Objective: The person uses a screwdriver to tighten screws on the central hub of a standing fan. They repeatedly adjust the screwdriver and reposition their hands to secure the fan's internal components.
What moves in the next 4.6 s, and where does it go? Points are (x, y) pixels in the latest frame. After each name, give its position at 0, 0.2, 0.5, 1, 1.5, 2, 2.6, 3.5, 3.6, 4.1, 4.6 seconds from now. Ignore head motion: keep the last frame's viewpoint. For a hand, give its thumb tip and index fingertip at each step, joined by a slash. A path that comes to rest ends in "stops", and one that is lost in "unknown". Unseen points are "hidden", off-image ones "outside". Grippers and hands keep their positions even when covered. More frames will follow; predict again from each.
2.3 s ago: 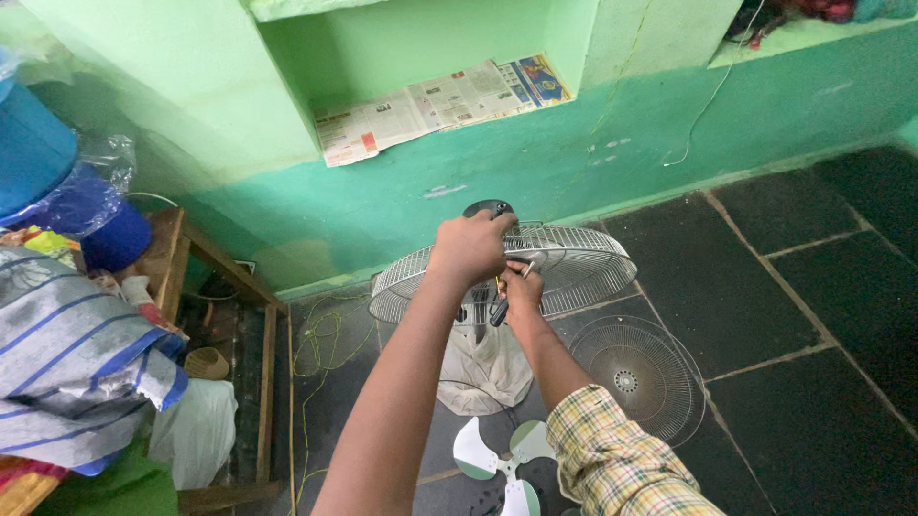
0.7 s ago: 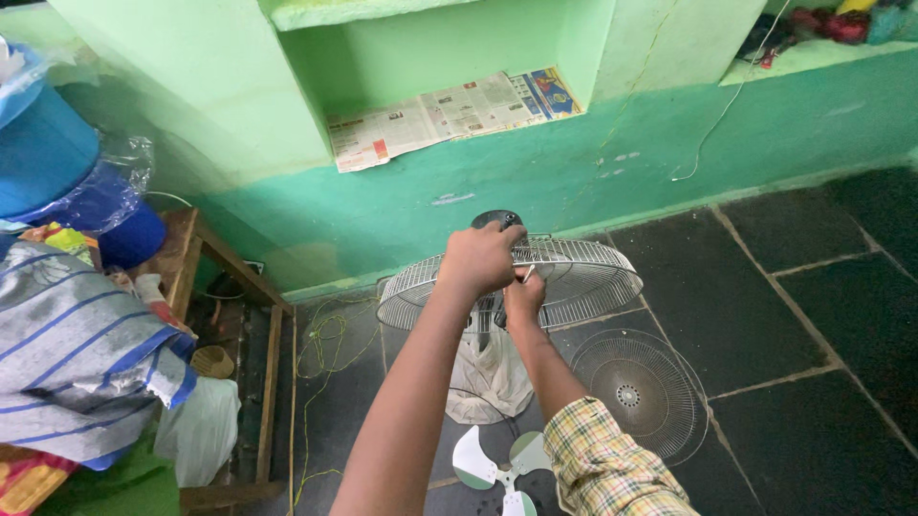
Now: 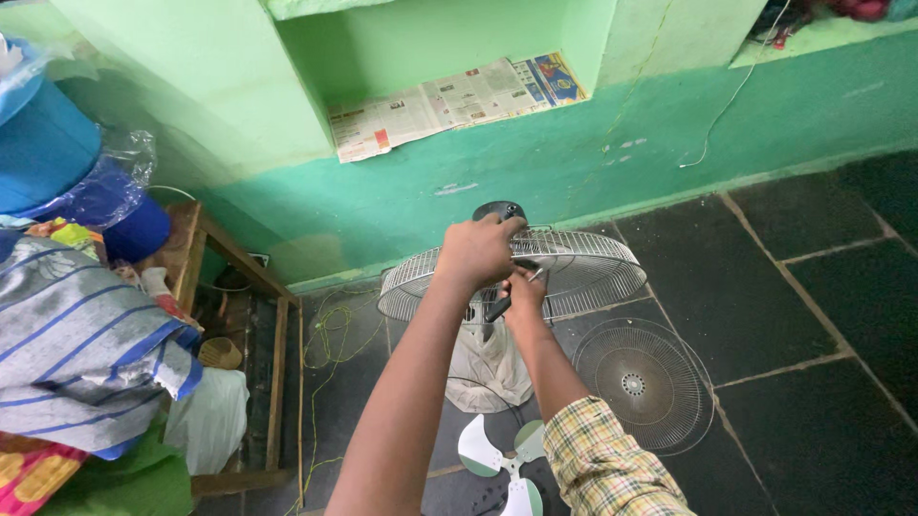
rear wire fan guard: (512, 278) (512, 278) (512, 280) (512, 278) (512, 278) (513, 277) (510, 276) (511, 280) (513, 281) (510, 281) (498, 260)
left hand: (518, 264)/(518, 225) (512, 261)/(519, 222) (513, 257)/(519, 223) (511, 257)/(520, 223) (509, 260)/(521, 225) (509, 257)/(521, 224) (508, 257)/(520, 223) (501, 262)/(520, 229) (512, 266)/(522, 228) (524, 290)/(523, 286) (502, 285)/(497, 272)
right hand: (506, 268)/(510, 266) (508, 269)/(510, 267) (507, 267)/(512, 266) (505, 264)/(511, 267) (506, 265)/(513, 266) (509, 265)/(510, 261) (508, 268)/(509, 275) (511, 273)/(517, 273) (514, 273)/(519, 276) (525, 275)/(523, 278) (507, 270)/(509, 268)

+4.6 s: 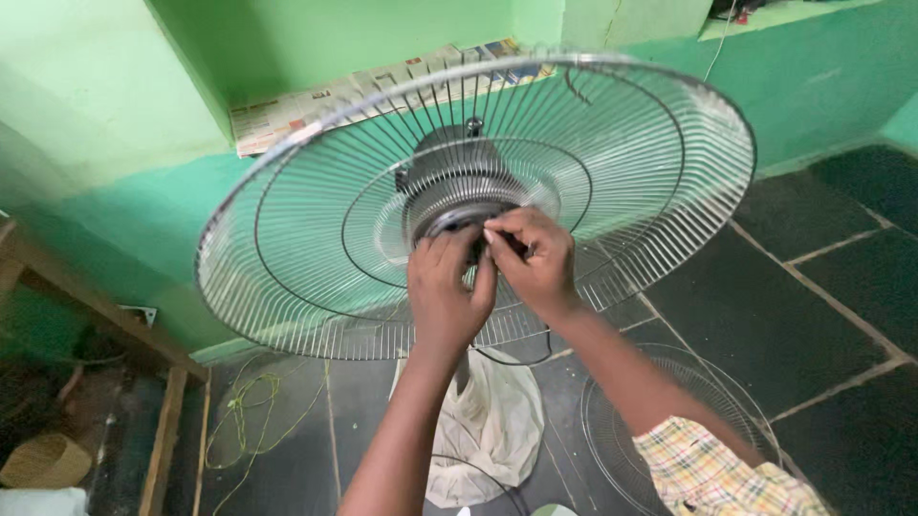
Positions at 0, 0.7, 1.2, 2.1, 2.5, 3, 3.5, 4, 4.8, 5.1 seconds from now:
black-handled screwdriver: hidden hidden (515, 253) (490, 298) (495, 295) (499, 301) (501, 298) (501, 296) (502, 295) (494, 287)
rear wire fan guard: (473, 212) (456, 202) (466, 202) (469, 191) (471, 191) (469, 193) (471, 190) (466, 182) (466, 178) (463, 172)
left hand: (487, 252)/(476, 229) (454, 216)/(440, 209) (464, 231)/(480, 199) (474, 198)/(467, 179) (480, 199)/(473, 182) (482, 197)/(473, 187) (484, 204)/(477, 189) (465, 194)/(461, 181) (485, 175)/(459, 175) (466, 194)/(485, 165)
right hand: (491, 233)/(494, 226) (477, 201)/(476, 188) (478, 186)/(480, 189) (471, 219)/(453, 226) (467, 224)/(454, 225) (469, 227)/(457, 222) (469, 225)/(458, 217) (471, 223)/(457, 219) (473, 223)/(461, 215) (467, 218)/(455, 224)

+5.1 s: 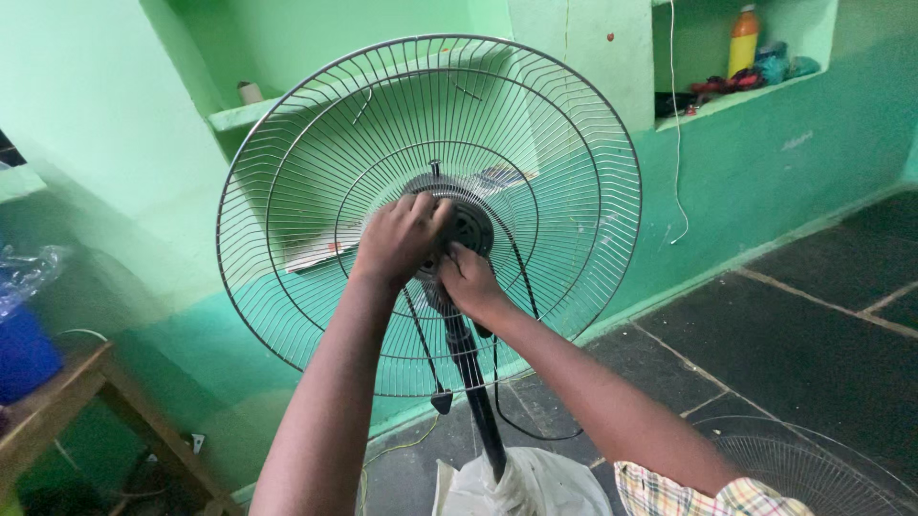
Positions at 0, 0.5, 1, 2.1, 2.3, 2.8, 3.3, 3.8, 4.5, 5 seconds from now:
black-handled screwdriver: (478, 321) (480, 321) (477, 320) (472, 313) (475, 314) (469, 296) (463, 277) (457, 257) hidden hidden
rear wire fan guard: (436, 219) (438, 221) (435, 220) (428, 217) (429, 215) (432, 215) (436, 212) (433, 381) stops
left hand: (433, 227)/(442, 200) (422, 223)/(428, 209) (420, 223)/(426, 203) (430, 207)/(423, 203) (430, 214)/(424, 208) (430, 212)/(422, 209) (425, 216)/(410, 226) (420, 244)/(431, 246) (428, 259)/(443, 270) (429, 265)/(447, 277)
right hand: (443, 256)/(438, 268) (439, 254)/(435, 263) (437, 254)/(433, 269) (436, 254)/(432, 268) (434, 251)/(427, 259) (444, 259)/(447, 256) (438, 260)/(428, 252) (436, 258)/(432, 253) (441, 269)/(435, 248) (447, 271)/(441, 266)

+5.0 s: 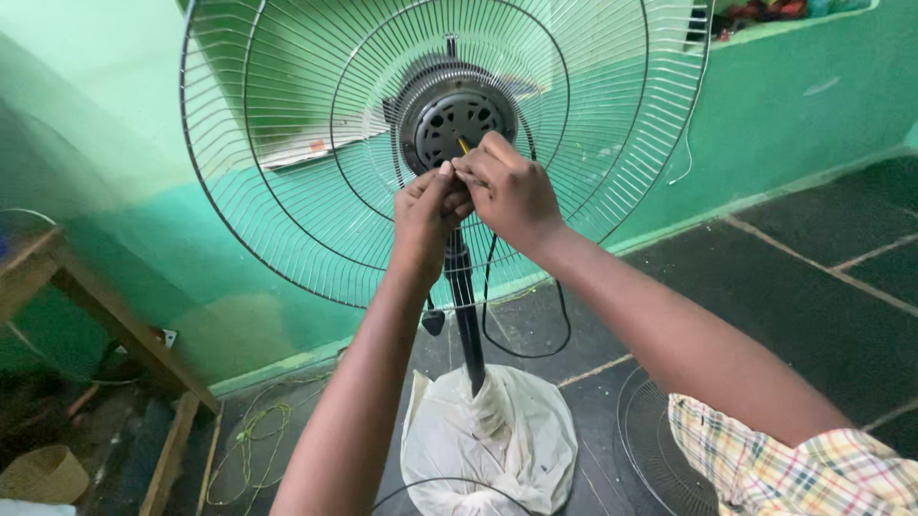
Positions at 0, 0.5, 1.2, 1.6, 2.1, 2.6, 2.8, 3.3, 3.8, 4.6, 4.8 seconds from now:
black-handled screwdriver: hidden hidden hidden hidden hidden (545, 444) (546, 431) (536, 446) (534, 444) (528, 430) (534, 427)
small metal screw: hidden hidden (537, 465) (533, 461) (515, 424) (510, 416) (508, 415) (506, 414) (498, 417) (499, 421) (489, 419)
left hand: (443, 162)/(462, 179) (521, 289)/(530, 288) (535, 470)/(536, 459) (539, 469)/(535, 463) (506, 423)/(510, 424) (504, 418)/(507, 415) (502, 412)/(508, 416) (500, 419)/(500, 412) (493, 420)/(492, 417) (490, 419)/(491, 422) (484, 418)/(484, 420)

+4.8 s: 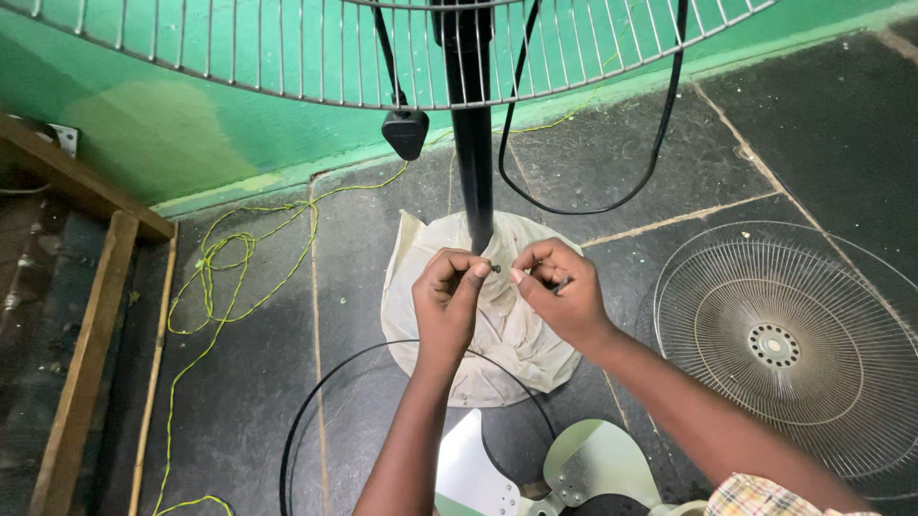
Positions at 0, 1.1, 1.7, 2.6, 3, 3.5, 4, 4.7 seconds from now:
black-handled screwdriver: (561, 287) hidden (618, 191) hidden hidden hidden hidden hidden
left hand: (486, 266)/(485, 269) (488, 265)/(487, 267) outside unknown
right hand: (516, 280)/(520, 267) (504, 276)/(506, 269) (569, 161)/(577, 152) unknown

